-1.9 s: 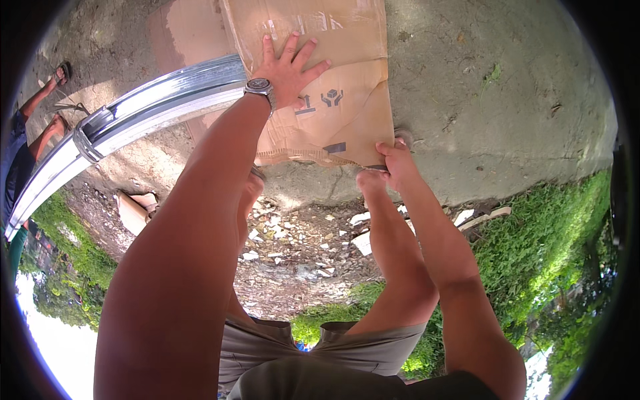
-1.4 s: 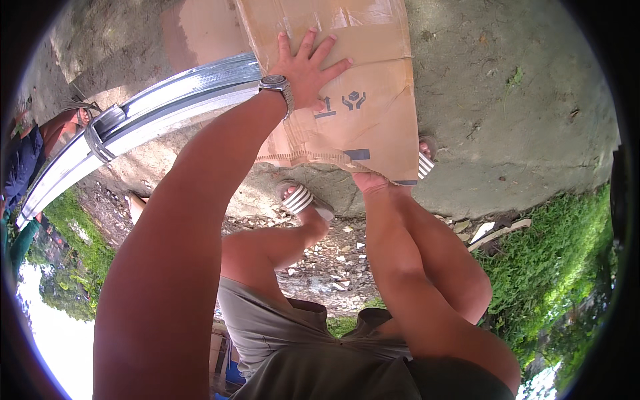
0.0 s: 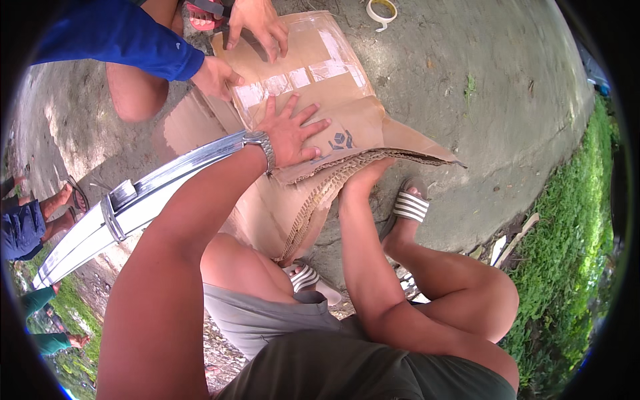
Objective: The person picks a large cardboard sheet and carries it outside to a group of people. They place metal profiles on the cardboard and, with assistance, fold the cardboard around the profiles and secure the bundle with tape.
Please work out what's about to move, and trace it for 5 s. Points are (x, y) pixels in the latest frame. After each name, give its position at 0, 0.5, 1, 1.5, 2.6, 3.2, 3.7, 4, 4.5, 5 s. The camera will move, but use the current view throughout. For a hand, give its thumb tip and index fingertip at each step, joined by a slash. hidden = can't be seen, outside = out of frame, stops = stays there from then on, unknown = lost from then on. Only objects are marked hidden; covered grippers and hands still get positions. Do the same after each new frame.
brown cardboard sheet: (315, 125) (273, 165) (260, 152) (290, 174) (396, 232) (438, 219) (374, 77) (240, 82) stops
left hand: (317, 152)/(326, 120) (315, 145)/(308, 138) (313, 132)/(301, 142) (315, 213)/(312, 157) (288, 208)/(290, 194) (337, 225)/(339, 195) (327, 230)/(326, 188) (308, 231)/(304, 194) (324, 220)/(313, 187) (154, 77)/(82, 88)
right hand: (382, 149)/(373, 134) (350, 154)/(324, 140) (309, 141)/(273, 133) (352, 154)/(344, 140) (384, 249)/(397, 227) (359, 317)/(341, 273) (359, 337)/(342, 289) (339, 355)/(316, 315) (355, 344)/(343, 302) unknown

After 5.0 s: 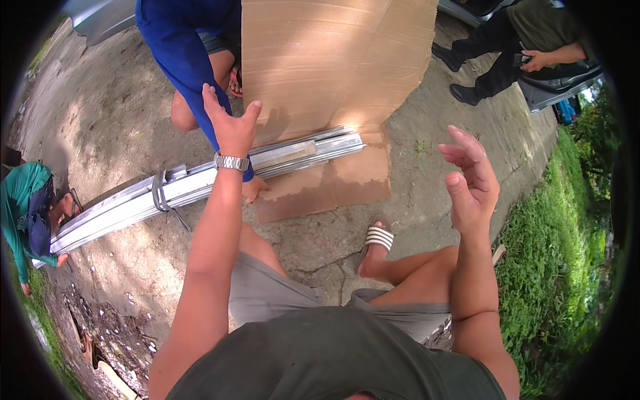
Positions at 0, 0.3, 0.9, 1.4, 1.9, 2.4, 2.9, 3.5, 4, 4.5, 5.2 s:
brown cardboard sheet: (325, 95) (325, 95) (317, 116) (321, 93) (321, 92) (326, 122) (326, 122) (333, 191) (338, 185) (344, 162) (332, 129)
bundle of metal profiles: (185, 185) (185, 185) (185, 185) (185, 185) (185, 185) (172, 180) (171, 181) (175, 179) (170, 181) (161, 179) (159, 169)
left hand: (258, 102)/(208, 86) (269, 80)/(230, 66) (281, 173)/(277, 146) (297, 187)/(301, 171) (286, 178)/(287, 156) (259, 171)/(254, 150) (252, 177)/(247, 153) (231, 177)/(224, 157) (211, 145)/(226, 142) (183, 171)/(199, 163) (185, 150)/(199, 148)
right hand: (446, 179)/(457, 132) (515, 158)/(522, 126) (421, 181)/(417, 161) (362, 197)/(361, 178) (331, 159)/(335, 130) (344, 253)/(320, 241) (347, 255)/(344, 222) (307, 233)/(312, 205) (304, 230)/(309, 206) (294, 206)/(312, 190) (342, 149)/(322, 158)

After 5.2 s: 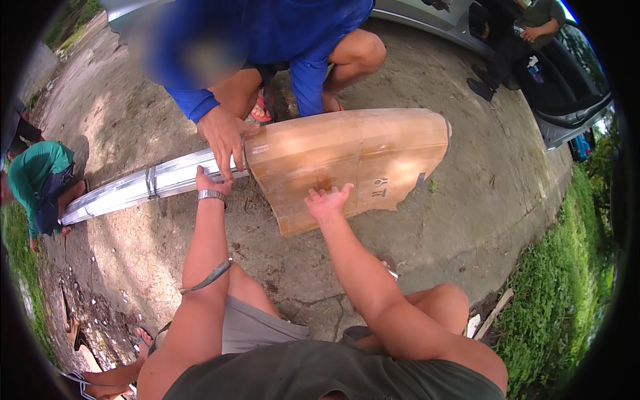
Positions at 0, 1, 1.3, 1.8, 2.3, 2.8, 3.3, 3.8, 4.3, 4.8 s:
brown cardboard sheet: (345, 162) (346, 147) (346, 147) (346, 147) (346, 147) (346, 147) (360, 178) (355, 179) (368, 175) (366, 175)
bundle of metal profiles: (170, 178) (163, 183) (167, 184) (177, 188) (190, 198) (192, 195) (189, 200) stops
left hand: (198, 164)/(213, 165) (193, 173)/(208, 167) (196, 178)/(212, 165) (211, 188)/(222, 183) (225, 177)/(202, 179) (238, 166)/(218, 165) (325, 243)/(321, 227) (349, 210)/(356, 176) (347, 211)/(360, 178) (351, 201)/(358, 173)
right hand: (353, 183)/(333, 190) (366, 207)/(343, 202) (384, 225)/(365, 223) (399, 225)/(381, 223) (409, 223)/(394, 222) (411, 223)/(396, 222) (421, 182)/(410, 196) (407, 181)/(402, 188) (410, 183)/(409, 184) (398, 174)/(399, 173)

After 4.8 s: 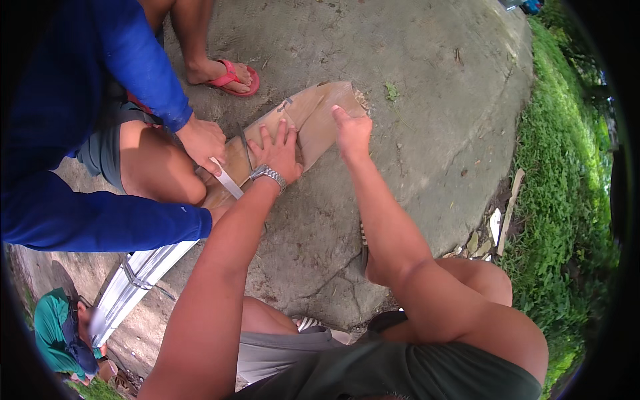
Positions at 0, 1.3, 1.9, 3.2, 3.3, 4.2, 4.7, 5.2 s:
brown cardboard sheet: (290, 138) (270, 160) (254, 165) (236, 187) (231, 188) (234, 178) (231, 195) (212, 180)
bundle of metal profiles: (145, 265) (145, 265) (145, 265) (145, 265) (145, 265) (145, 265) (145, 265) (115, 314)
left hand: (296, 165)/(287, 126) (280, 190)/(258, 140) (280, 185)/(263, 140) (194, 203)/(195, 202) (192, 204)/(194, 203) (274, 184)/(242, 156) (298, 197)/(268, 171) (324, 249)/(307, 246)
right hand: (335, 107)/(336, 104) (337, 79)/(317, 88) (329, 91)/(314, 88) (239, 141)/(240, 120) (238, 141)/(239, 120) (222, 129)/(225, 121) (265, 117)/(274, 104) outside/(290, 15)

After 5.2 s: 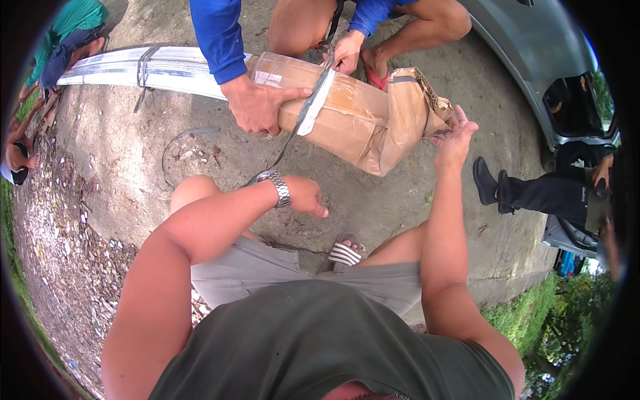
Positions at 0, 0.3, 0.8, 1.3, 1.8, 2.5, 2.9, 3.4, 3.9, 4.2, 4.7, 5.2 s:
brown cardboard sheet: (345, 112) (365, 78) (375, 54) (383, 52) (380, 40) (368, 58) (363, 57) (370, 61) (382, 67) (379, 70) (382, 69) (372, 67)
bundle of metal profiles: (165, 68) (155, 44) (157, 27) (153, 34) (149, 31) (163, 31) (164, 29) (165, 33) (174, 32) (173, 34) (166, 34) (173, 34)
left hand: (323, 217)/(309, 206) (325, 169)/(313, 146) (324, 177)/(318, 155) (326, 182)/(318, 160) stops
right hand: (474, 121)/(453, 108) (481, 127)/(452, 102) (448, 101)/(445, 85) (443, 96)/(440, 80) (453, 102)/(438, 84) (455, 101)/(436, 80) (449, 98)/(436, 74) (447, 100)/(435, 78) (455, 110)/(442, 88) (456, 113)/(443, 92) stops

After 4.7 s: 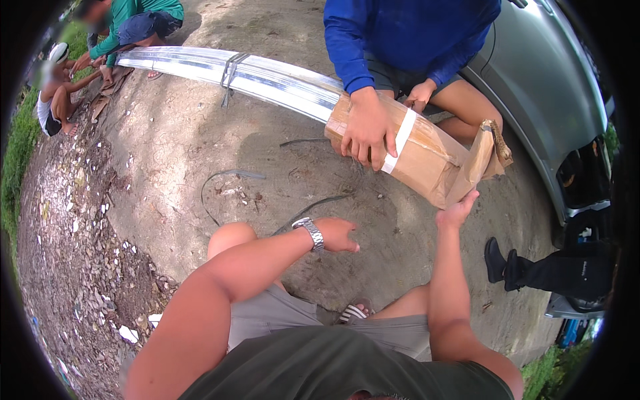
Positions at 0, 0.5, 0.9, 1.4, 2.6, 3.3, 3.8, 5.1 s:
brown cardboard sheet: (420, 152) (413, 149) (410, 146) (409, 149) (406, 154) (397, 166) (398, 172) (389, 158)
bundle of metal profiles: (252, 75) (255, 78) (257, 78) (260, 78) (284, 81) (275, 88) (266, 89) (258, 84)
left hand: (356, 249)/(352, 228) (356, 249)/(353, 227) (355, 249)/(353, 226) (358, 245)/(356, 225) (477, 170)/(467, 148) (438, 175)/(438, 161) (403, 181)/(401, 157) (399, 179)/(363, 171)
right hand: (478, 192)/(470, 174) (477, 192)/(472, 176) (476, 191)/(472, 176) (471, 189)/(475, 180) (487, 181)/(459, 160) (467, 178)/(458, 169) (466, 182)/(456, 174) (482, 203)/(463, 178)

